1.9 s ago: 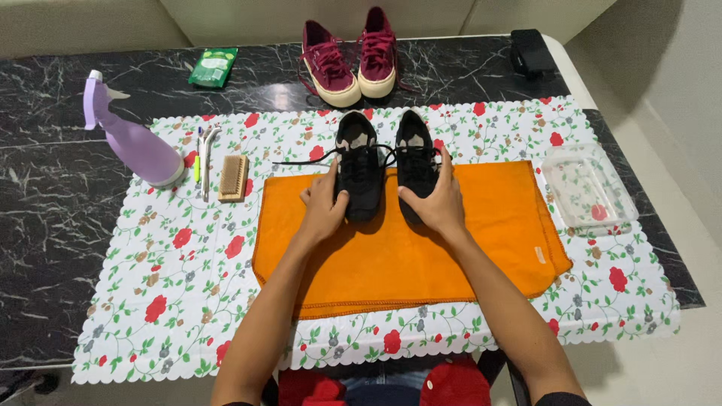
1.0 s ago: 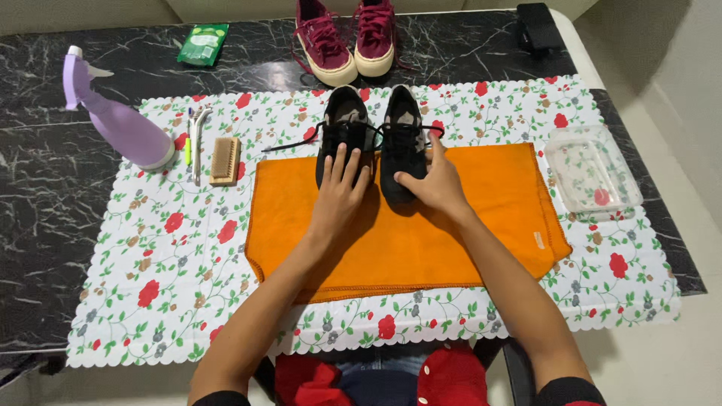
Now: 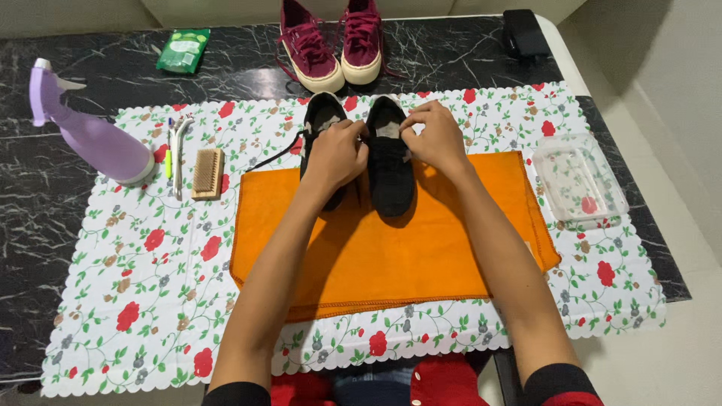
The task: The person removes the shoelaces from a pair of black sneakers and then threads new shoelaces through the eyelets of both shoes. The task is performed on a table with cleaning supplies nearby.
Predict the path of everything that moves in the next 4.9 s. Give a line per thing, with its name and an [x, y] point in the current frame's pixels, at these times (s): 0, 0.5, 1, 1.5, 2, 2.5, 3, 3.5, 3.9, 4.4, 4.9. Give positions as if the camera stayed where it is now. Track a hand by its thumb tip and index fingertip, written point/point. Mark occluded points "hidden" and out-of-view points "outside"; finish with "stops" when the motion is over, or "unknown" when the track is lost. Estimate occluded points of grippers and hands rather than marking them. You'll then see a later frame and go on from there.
black sneaker: [322, 138] [322, 138] [322, 138] [339, 144] [283, 136] [272, 145] stops
black sneaker: [389, 157] [392, 161] [413, 176] [423, 165] [381, 186] [363, 191] [358, 205] [360, 188] [372, 183] [369, 184] [371, 190]
black shoelace: [389, 147] [387, 146] [407, 162] [430, 155] [385, 182] [354, 212] [352, 222] [353, 186] [367, 182] [364, 179] [363, 171]
left hand: [361, 145]/[367, 141] [387, 161]/[376, 130] [385, 180]/[395, 147] [369, 183]/[350, 129] [299, 175]/[259, 133] [309, 179]/[317, 156] [352, 225]/[341, 189] [336, 202]/[327, 169] [339, 165]/[348, 147] [350, 167]/[359, 159] [365, 169]/[373, 157]
right hand: [406, 132]/[404, 132] [390, 145]/[386, 142] [406, 147]/[401, 147] [449, 141]/[438, 141] [391, 157]/[382, 163] [374, 170]/[362, 178] [364, 219]/[362, 198] [384, 207]/[375, 148] [393, 223]/[394, 171] [386, 172]/[383, 167] [369, 181]/[377, 179]

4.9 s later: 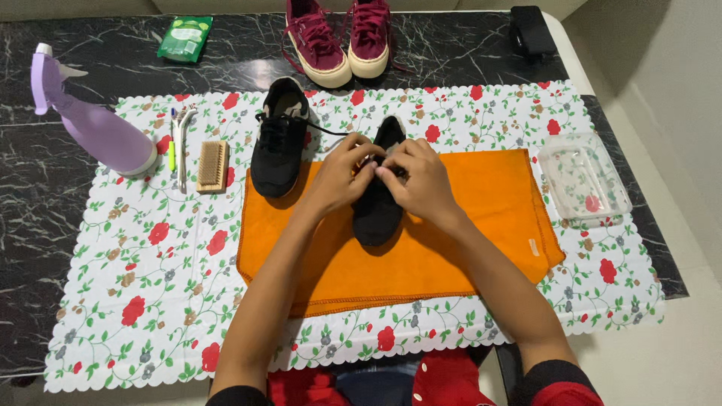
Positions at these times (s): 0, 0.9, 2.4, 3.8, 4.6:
black shoelace: [379, 167] [420, 161] [382, 170] [379, 176] [380, 177]
left hand: [375, 165]/[383, 153] [356, 167]/[360, 159] [351, 160]/[355, 169] [344, 176]/[350, 154] [362, 168]/[365, 173]
right hand: [378, 176]/[387, 174] [459, 135]/[456, 147] [393, 173]/[394, 157] [410, 166]/[405, 155] [406, 169]/[387, 168]

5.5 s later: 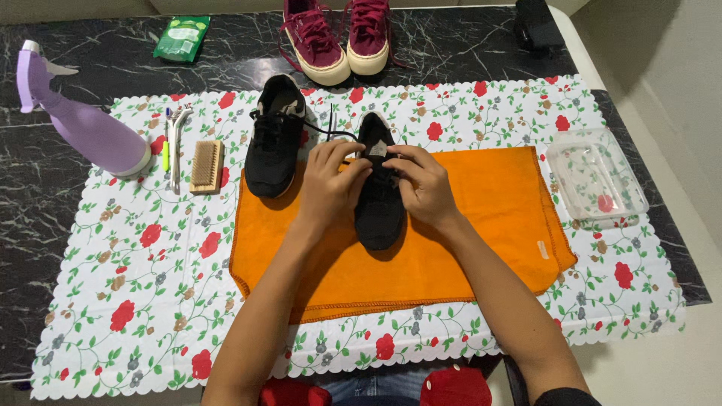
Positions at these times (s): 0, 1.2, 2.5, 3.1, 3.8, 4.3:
black sneaker: [378, 184] [399, 179] [407, 180] [405, 179] [376, 184] [374, 184]
black shoelace: [379, 176] [372, 174] [413, 174] [402, 175] [399, 176] [408, 176]
left hand: [372, 166]/[370, 161] [355, 166]/[353, 166] [400, 190]/[394, 167] [380, 177]/[395, 165] [350, 166]/[363, 165] [350, 166]/[359, 168]
right hand: [408, 171]/[385, 167] [423, 162]/[417, 163] [422, 158]/[428, 162] [403, 169]/[410, 170] [410, 162]/[419, 148] [427, 161]/[427, 168]

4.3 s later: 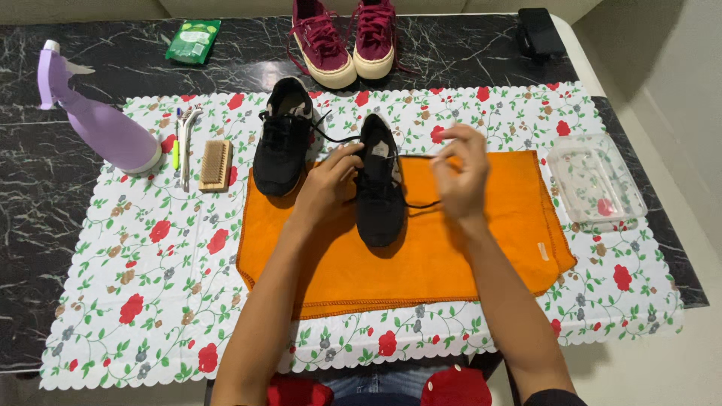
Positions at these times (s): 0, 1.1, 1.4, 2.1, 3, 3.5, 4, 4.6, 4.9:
black sneaker: [379, 183] [381, 181] [382, 181] [387, 178] [399, 175] stops
black shoelace: [412, 175] [383, 178] [383, 179] [385, 180] [364, 177] [379, 175] [373, 178] [383, 172] [404, 175]
left hand: [356, 165]/[364, 166] [363, 167]/[360, 173] [377, 182]/[359, 182] [382, 176]/[378, 176] [342, 158]/[343, 160] [369, 170]/[374, 170] [318, 160]/[302, 142] [381, 181]/[391, 162] [381, 183]/[391, 166]
right hand: [431, 160]/[431, 168] [422, 178]/[395, 165] [410, 177]/[392, 166] [416, 164]/[408, 163] [426, 160]/[420, 159] [427, 158]/[420, 159] [426, 162]/[418, 159] [395, 170]/[394, 168] [422, 163]/[421, 172]

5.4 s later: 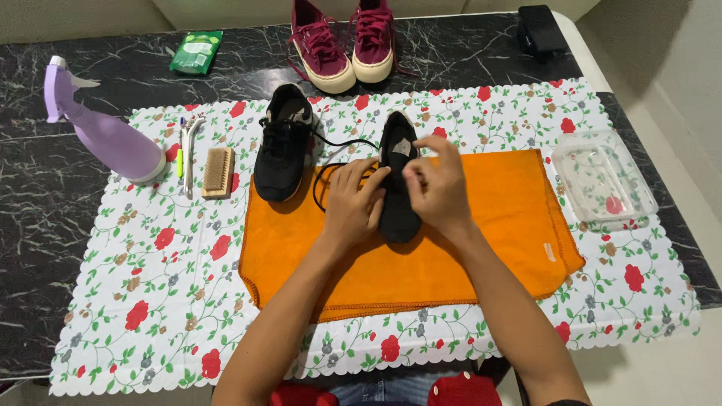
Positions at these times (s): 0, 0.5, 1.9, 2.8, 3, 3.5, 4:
black shoelace: [399, 178] [392, 180] [432, 192] [400, 186] [399, 187] [394, 187] [375, 179]
left hand: [382, 188]/[390, 168] [381, 190]/[389, 167] [382, 189]/[388, 167] [383, 185]/[385, 192] [372, 179]/[379, 183] [370, 174]/[372, 176] [355, 170]/[358, 163]
right hand: [402, 170]/[408, 173] [393, 172]/[400, 164] [451, 183]/[456, 186] [420, 174]/[406, 169] [419, 176]/[408, 171] stops

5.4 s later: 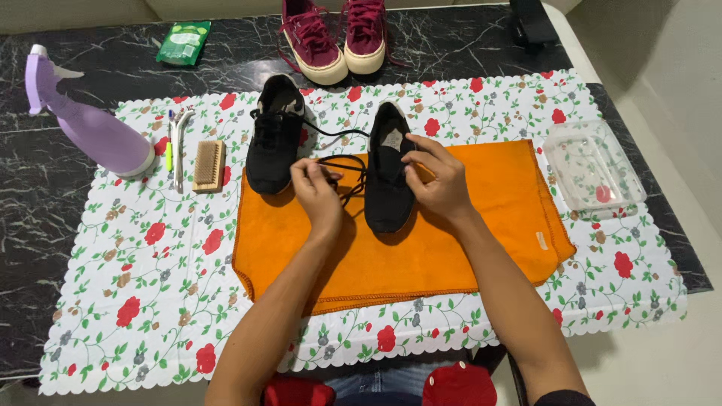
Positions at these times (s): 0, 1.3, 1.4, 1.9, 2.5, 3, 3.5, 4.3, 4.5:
black sneaker: [389, 169] [375, 168] [376, 168] [377, 167] [375, 168] [375, 166] [377, 168] stops
black shoelace: [350, 178] [338, 188] [347, 187] [310, 174] [310, 175] [311, 176] [312, 176] [407, 174] [394, 174]
left hand: [312, 164]/[319, 164] [314, 154]/[314, 160] [339, 176]/[336, 171] [374, 192]/[369, 161] stops
right hand: [409, 166]/[405, 162] [391, 165]/[389, 159] [390, 170]/[386, 157] [381, 176]/[376, 176] [388, 181]/[395, 181] [376, 175]/[380, 175] [376, 176]/[382, 174] [421, 153]/[420, 164] [418, 156]/[417, 164]

